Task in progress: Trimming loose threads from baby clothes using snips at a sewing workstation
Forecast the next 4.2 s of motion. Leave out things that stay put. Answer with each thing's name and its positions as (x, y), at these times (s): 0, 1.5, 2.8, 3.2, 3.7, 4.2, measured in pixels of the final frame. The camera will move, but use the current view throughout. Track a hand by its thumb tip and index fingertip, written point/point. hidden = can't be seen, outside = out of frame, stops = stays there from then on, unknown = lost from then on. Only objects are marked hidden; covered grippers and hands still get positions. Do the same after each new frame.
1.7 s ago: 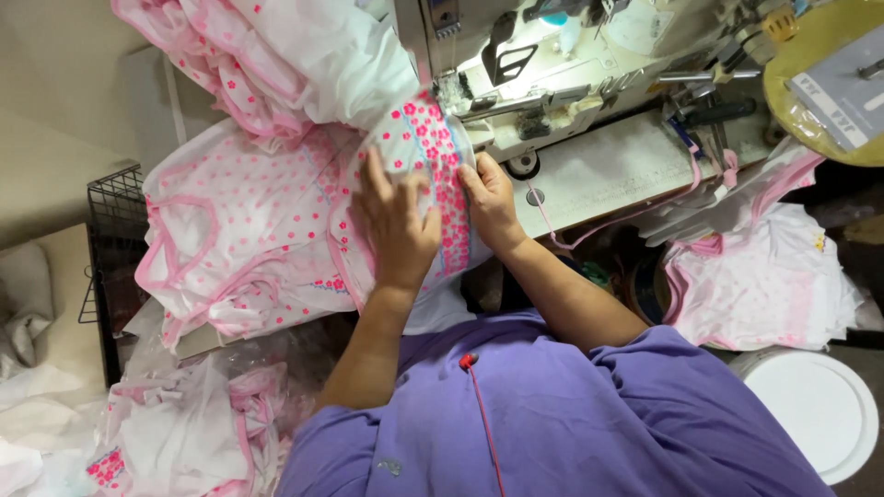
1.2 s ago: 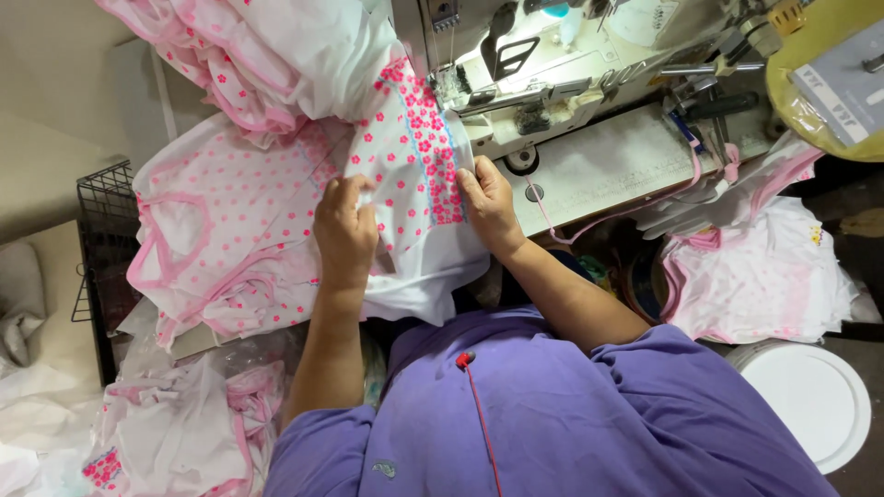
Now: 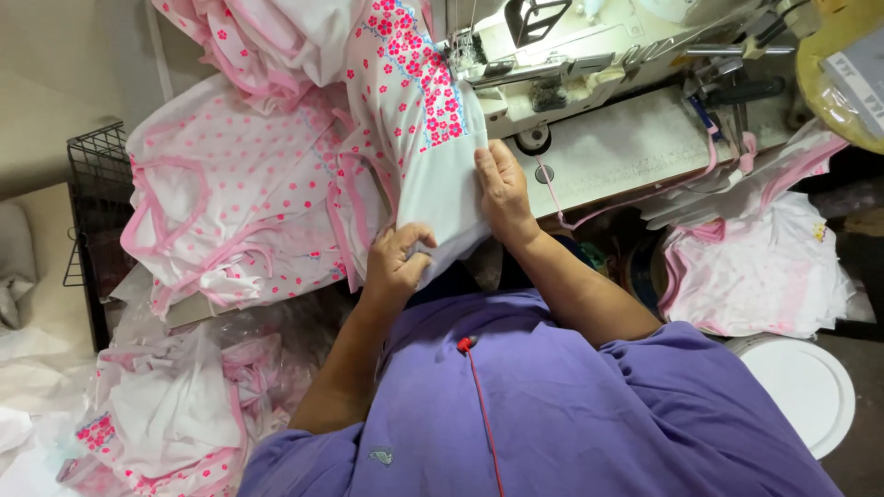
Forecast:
white baby shirt with pink flowers and trim: (421, 131) (398, 76) (318, 72) outside stops
white baby shirt with pink flowers and trim: (238, 191) (238, 191) (238, 191) (227, 194) (226, 192) (262, 184)
left hand: (428, 258)/(433, 246) (381, 79)/(382, 51) (285, 209)/(271, 186) (326, 191)/(326, 184) (316, 178)/(317, 179) (203, 264)/(216, 244)
right hand: (488, 147)/(478, 158) (473, 134)/(475, 152) (327, 95)/(307, 80) (350, 201)/(318, 160) (348, 199)/(315, 162) (356, 196)/(319, 177)

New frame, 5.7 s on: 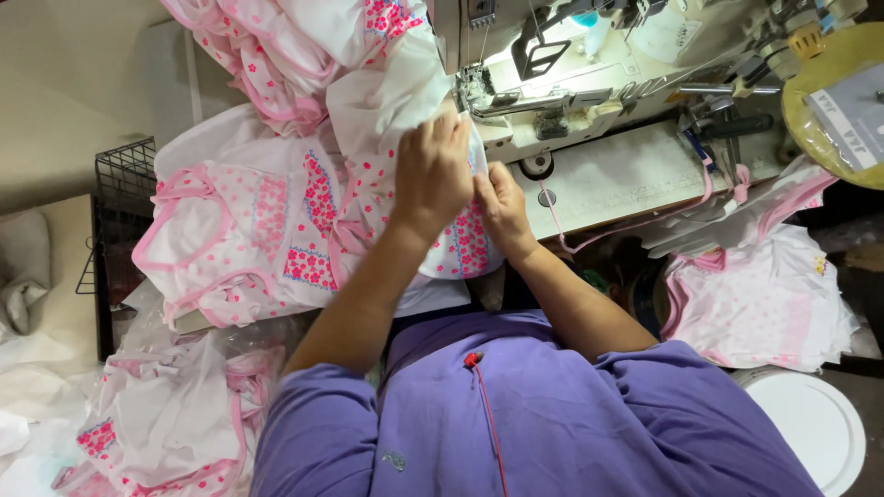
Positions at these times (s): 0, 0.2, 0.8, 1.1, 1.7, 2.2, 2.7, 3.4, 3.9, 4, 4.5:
white baby shirt with pink flowers and trim: (394, 173) (391, 173) (425, 178) (431, 166) (427, 146) (431, 158) (432, 159) (431, 152) (425, 140) (421, 129) (404, 104)
left hand: (459, 151)/(463, 126) (479, 163)/(465, 115) (450, 143)/(446, 103) (421, 98)/(417, 58) (436, 220)/(442, 198) (429, 247)/(442, 233) (421, 237)/(446, 201) (412, 230)/(437, 190) (383, 151)/(406, 111) (379, 135)/(401, 99) (472, 157)/(477, 127)
right hand: (479, 173)/(476, 185) (480, 172)/(476, 180) (480, 159)/(481, 172) (478, 163)/(492, 181) (489, 164)/(493, 158) (493, 176)/(487, 186) (492, 173)/(488, 163) (491, 179)/(487, 187) (484, 159)/(483, 169) (483, 159)/(485, 172) (484, 156)/(494, 177)

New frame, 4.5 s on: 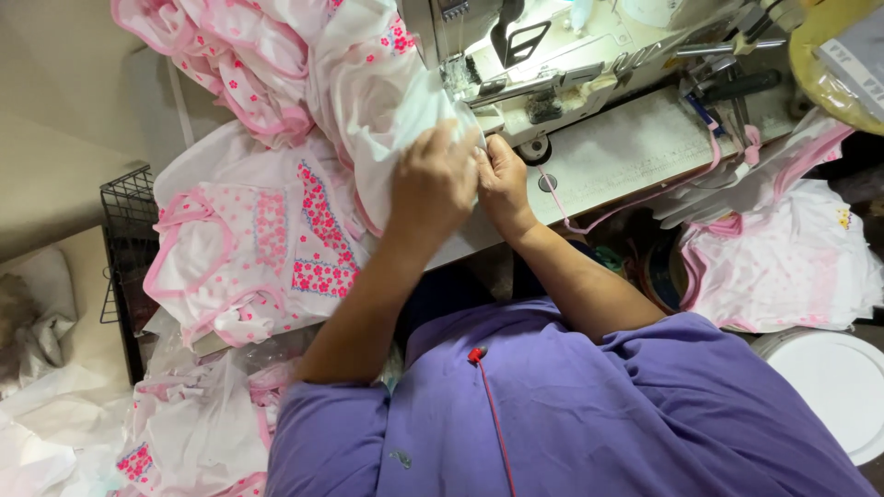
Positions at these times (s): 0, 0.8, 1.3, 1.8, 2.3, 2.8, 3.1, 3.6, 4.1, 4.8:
white baby shirt with pink flowers and trim: (387, 104) (393, 98) (316, 39) (288, 84) stops
white baby shirt with pink flowers and trim: (256, 246) (256, 246) (256, 246) (256, 246) (216, 261) (230, 239) (216, 238) (387, 260) (420, 219) (417, 222)
bunch of pink and white baby clothes: (224, 62) (224, 62) (185, 8) hidden hidden hidden (195, 73) stops
left hand: (462, 151)/(464, 119) (342, 90)/(338, 66) (235, 12)/outside (261, 276)/(252, 275) (269, 212)/(260, 208) (278, 288)/(267, 281) (230, 289)/(224, 291) (295, 203)/(292, 190) (422, 136)/(437, 120) (467, 162)/(448, 117)
right hand: (476, 147)/(488, 168) (493, 190)/(492, 194) (494, 193)/(488, 189) (437, 218)/(436, 222) (350, 248)/(348, 244) (326, 264)/(311, 246) (314, 237)/(305, 228) (434, 184)/(435, 176) (471, 148)/(472, 140) (472, 170)/(466, 178)

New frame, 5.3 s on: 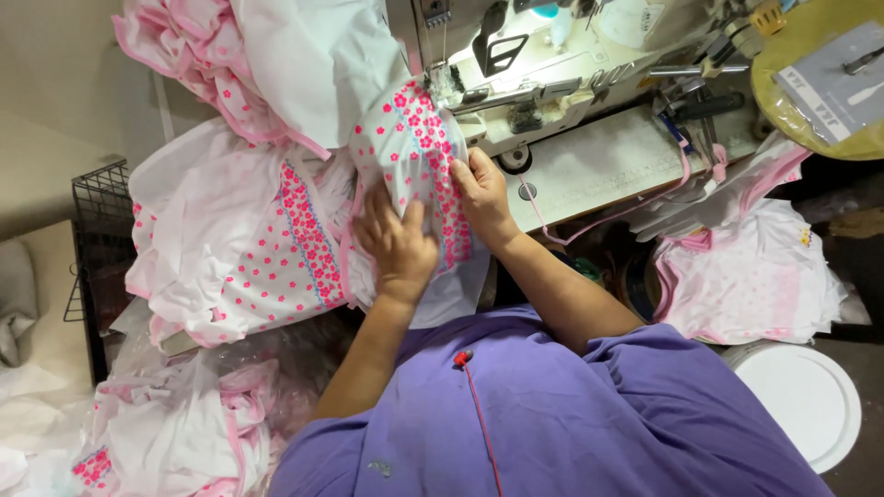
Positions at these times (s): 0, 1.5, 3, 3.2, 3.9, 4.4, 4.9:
white baby shirt with pink flowers and trim: (414, 179) (412, 160) (393, 117) (375, 114) (358, 100) (340, 119) (340, 119)
left hand: (419, 222)/(421, 207) (417, 259)/(431, 240) (375, 109)/(382, 86) (460, 169)/(460, 139) (344, 163)/(350, 153) (237, 230)/(238, 219) (212, 219)/(199, 215)
right hand: (458, 159)/(456, 169) (468, 176)/(462, 186) (460, 155)/(461, 170) (462, 151)/(461, 168) (460, 183)/(463, 192) (405, 216)/(407, 222) (383, 223)/(387, 229)

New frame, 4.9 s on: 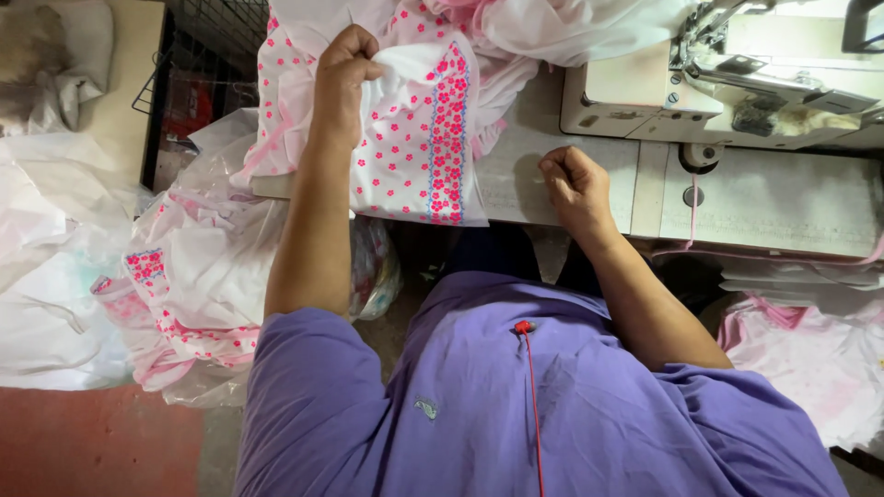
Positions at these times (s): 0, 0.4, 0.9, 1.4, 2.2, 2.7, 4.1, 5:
white baby shirt with pink flowers and trim: (401, 117) (390, 121) (410, 112) (476, 168) (559, 219) (561, 199) (613, 217) (613, 209)
left hand: (384, 78)/(375, 67) (409, 164)/(424, 143) (377, 76)/(367, 62) (468, 92)/(477, 78) (574, 155)/(592, 127) (527, 127)/(550, 118) (573, 133)/(590, 133) (549, 99)/(541, 122)
right hand: (545, 164)/(546, 172) (515, 116)/(508, 103) (498, 104)/(514, 119) (597, 158)/(593, 163) (578, 159)/(603, 152) (599, 170)/(606, 109) (659, 168)/(676, 166) (706, 159)/(713, 165)

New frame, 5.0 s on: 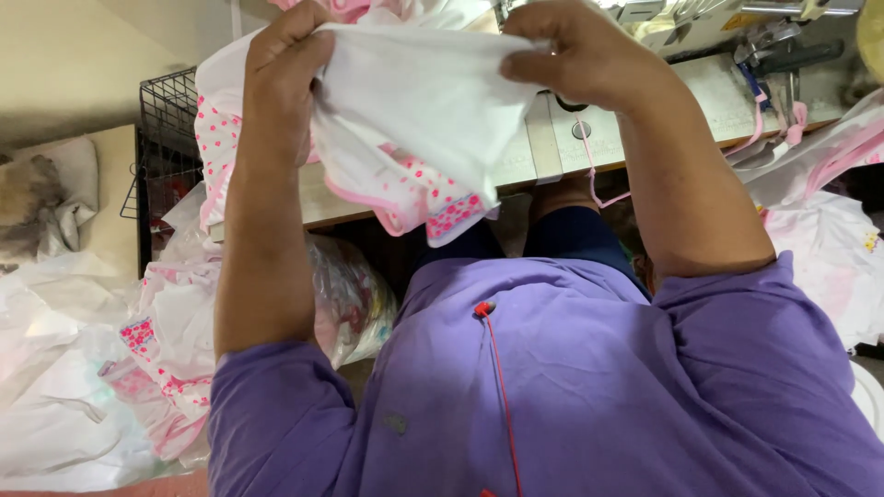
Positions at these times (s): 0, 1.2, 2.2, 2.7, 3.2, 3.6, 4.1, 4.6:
white baby shirt with pink flowers and trim: (414, 117) (448, 147) (468, 142) (423, 130) (461, 107) (464, 110) (469, 92) (475, 108)
left hand: (333, 50)/(327, 65) (489, 70)/(507, 18) (484, 42)/(512, 35) (522, 82)/(512, 26) (485, 85)/(484, 35) (429, 152)/(442, 129) (407, 73)/(426, 37) (434, 154)/(448, 139)
right hand: (505, 71)/(513, 74) (504, 80)/(507, 51) (520, 79)/(525, 103) (523, 94)/(517, 114) (522, 79)/(520, 88) (524, 87)/(521, 99) (526, 82)/(521, 92) (542, 111)/(561, 92)

